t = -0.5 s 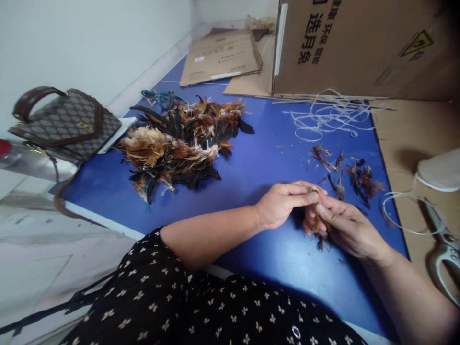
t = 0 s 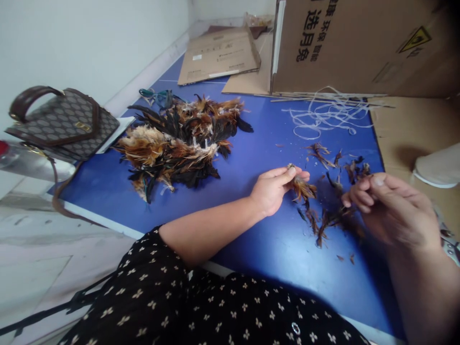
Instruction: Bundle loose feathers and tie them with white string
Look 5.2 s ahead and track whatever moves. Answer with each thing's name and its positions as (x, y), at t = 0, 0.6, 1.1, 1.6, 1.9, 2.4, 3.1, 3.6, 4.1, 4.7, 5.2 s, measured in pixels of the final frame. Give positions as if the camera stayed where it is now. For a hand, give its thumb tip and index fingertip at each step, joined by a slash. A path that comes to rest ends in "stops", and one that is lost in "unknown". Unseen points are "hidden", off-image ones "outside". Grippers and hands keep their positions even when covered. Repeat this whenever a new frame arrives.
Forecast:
small brown feather bundle: (300, 187) (303, 212) (299, 201) (293, 198) (296, 198) (311, 216) (307, 223) (302, 227) (301, 222) stops
left hand: (301, 167)/(300, 173) (323, 197)/(313, 208) (314, 184)/(308, 191) (306, 175)/(301, 182) (306, 176)/(304, 182) (326, 206)/(317, 222) (329, 208)/(321, 213) (328, 207)/(315, 217) (326, 202)/(316, 206) (328, 201)/(317, 207) (329, 204)/(320, 207)
right hand: (365, 182)/(360, 189) (321, 201)/(311, 191) (352, 190)/(343, 183) (348, 208)/(339, 204) (348, 206)/(342, 207) (325, 219)/(317, 215) (333, 211)/(326, 205) (331, 215)/(317, 207) (378, 193)/(369, 187) (381, 182)/(378, 185) (395, 189)/(393, 184)

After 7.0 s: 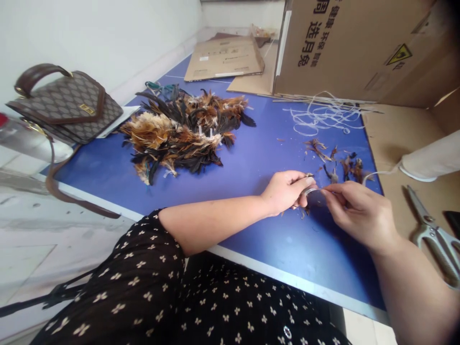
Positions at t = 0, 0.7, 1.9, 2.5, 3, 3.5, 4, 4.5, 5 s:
small brown feather bundle: (304, 195) (308, 195) (314, 202) (315, 204) (312, 197) (316, 192) (322, 192) (316, 189) (308, 183)
white string from the spool: (316, 190) (318, 191) (324, 198) (323, 203) (318, 197) (320, 195) (329, 192) (326, 188) (316, 184)
left hand: (316, 178)/(315, 189) (323, 187)/(313, 198) (331, 204)/(314, 210) (318, 207)/(310, 217) (315, 196)/(308, 207) (316, 190)/(311, 203) (328, 190)/(324, 199) (324, 186)/(317, 198) (317, 184)/(307, 193)
right hand: (324, 193)/(322, 193) (321, 196)/(321, 192) (325, 191)/(324, 196) (328, 199)/(331, 207) (322, 204)/(320, 207) (322, 202)/(322, 208) (329, 194)/(327, 203) (325, 196)/(324, 205) (316, 202)/(316, 210)

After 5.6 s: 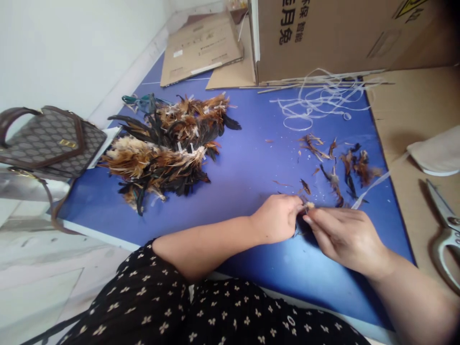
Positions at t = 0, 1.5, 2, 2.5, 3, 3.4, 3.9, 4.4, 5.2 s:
small brown feather bundle: (305, 210) (297, 217) (306, 229) (304, 224) (303, 220) (306, 230) (319, 236) (310, 247) (313, 246)
white string from the spool: (308, 213) (309, 199) (315, 202) (313, 201) (316, 200) (315, 210) (315, 213) (325, 223) (321, 197)
left hand: (301, 211)/(300, 220) (315, 201)/(310, 206) (329, 216)/(318, 201) (322, 205)/(306, 203) (318, 204)/(305, 202) (316, 213)/(318, 216) (321, 214)/(316, 215) (332, 234)/(311, 216) (329, 227)/(314, 217)

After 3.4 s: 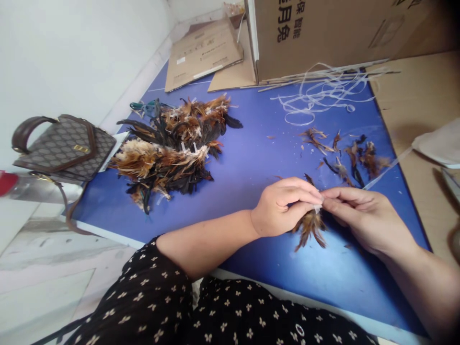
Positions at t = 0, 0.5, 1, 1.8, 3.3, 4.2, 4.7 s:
small brown feather bundle: (310, 223) (325, 228) (316, 241) (319, 240) (307, 209) (308, 209) (308, 205)
white string from the spool: (320, 202) (319, 205) (331, 216) (326, 189) (323, 184) (323, 184) (320, 182)
left hand: (320, 205)/(323, 208) (325, 204)/(321, 207) (338, 226)/(316, 209) (335, 218)/(320, 211) (315, 197)/(309, 202) (326, 204)/(313, 207) (320, 197)/(303, 197)
right hand: (316, 204)/(316, 203) (320, 206)/(316, 209) (343, 214)/(346, 224) (333, 212)/(336, 213) (316, 201)/(316, 202) (323, 203)/(320, 201) (328, 198)/(327, 201)

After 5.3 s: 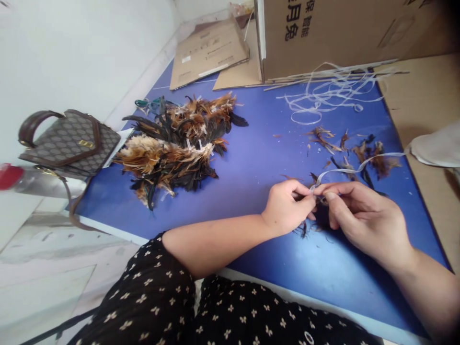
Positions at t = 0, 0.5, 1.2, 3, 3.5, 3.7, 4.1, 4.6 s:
small brown feather bundle: (316, 206) (311, 220) (315, 212) (313, 194) (311, 196) (311, 198) (313, 205) (316, 211)
large silver scissors: (456, 177) (456, 177) hidden hidden hidden hidden (381, 254) (364, 260)
white string from the spool: (322, 178) (328, 174) (324, 181) (328, 174) (338, 182) (340, 183) (343, 185) (348, 194)
left hand: (322, 201)/(311, 198) (333, 187)/(316, 200) (321, 197)/(307, 211) (328, 192)/(319, 193) (334, 191)/(325, 193) (341, 193)/(327, 196) (349, 211)/(333, 207) (354, 224)/(335, 215)
right hand: (325, 193)/(322, 196) (343, 207)/(340, 212) (319, 224)/(316, 226) unknown

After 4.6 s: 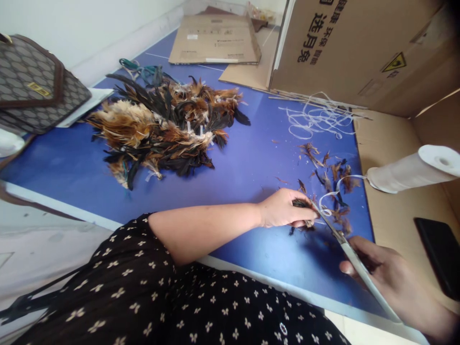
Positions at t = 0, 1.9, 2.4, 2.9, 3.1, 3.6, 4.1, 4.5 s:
small brown feather bundle: (304, 211) (263, 139) (232, 140) (236, 146) stops
large silver scissors: (345, 246) (452, 254) (452, 254) (452, 254) (452, 254) (394, 227) (394, 230) (400, 216)
white string from the spool: (326, 201) (323, 201) (373, 200) (414, 207) stops
left hand: (333, 223)/(317, 216) (265, 143)/(270, 135) (238, 141)/(229, 118) (295, 196)/(302, 193) (291, 190)/(290, 192) (287, 186)/(289, 189) stops
right hand: (335, 267)/(347, 268) (358, 213)/(358, 203) (386, 205)/(384, 198) unknown

